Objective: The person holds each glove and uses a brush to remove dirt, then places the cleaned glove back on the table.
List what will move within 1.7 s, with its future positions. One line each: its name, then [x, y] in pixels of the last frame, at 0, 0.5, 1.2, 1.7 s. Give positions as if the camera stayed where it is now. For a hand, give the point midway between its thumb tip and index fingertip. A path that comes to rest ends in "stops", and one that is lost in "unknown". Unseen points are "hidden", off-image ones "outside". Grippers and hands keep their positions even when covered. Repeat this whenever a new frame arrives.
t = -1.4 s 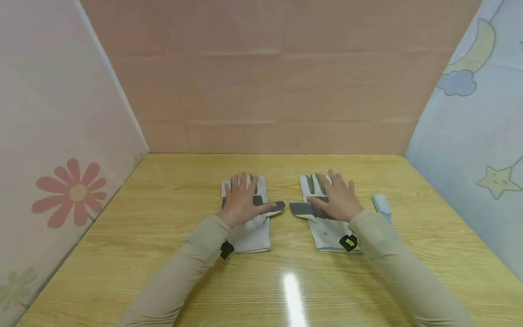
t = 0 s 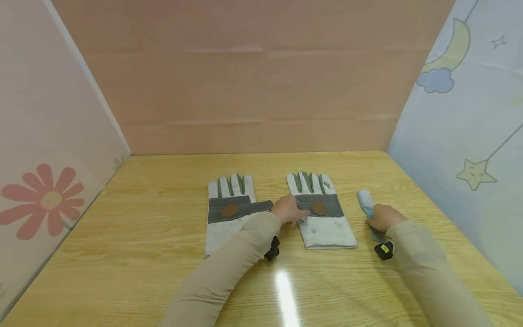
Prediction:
white and gray work glove: [320, 210] [322, 213] [310, 204] [294, 191]
light blue cleaning brush: [372, 213] [369, 217] [356, 200] [334, 176]
left hand: [308, 215] [312, 210] [300, 186] [284, 174]
right hand: [379, 225] [376, 230] [368, 208] [344, 186]

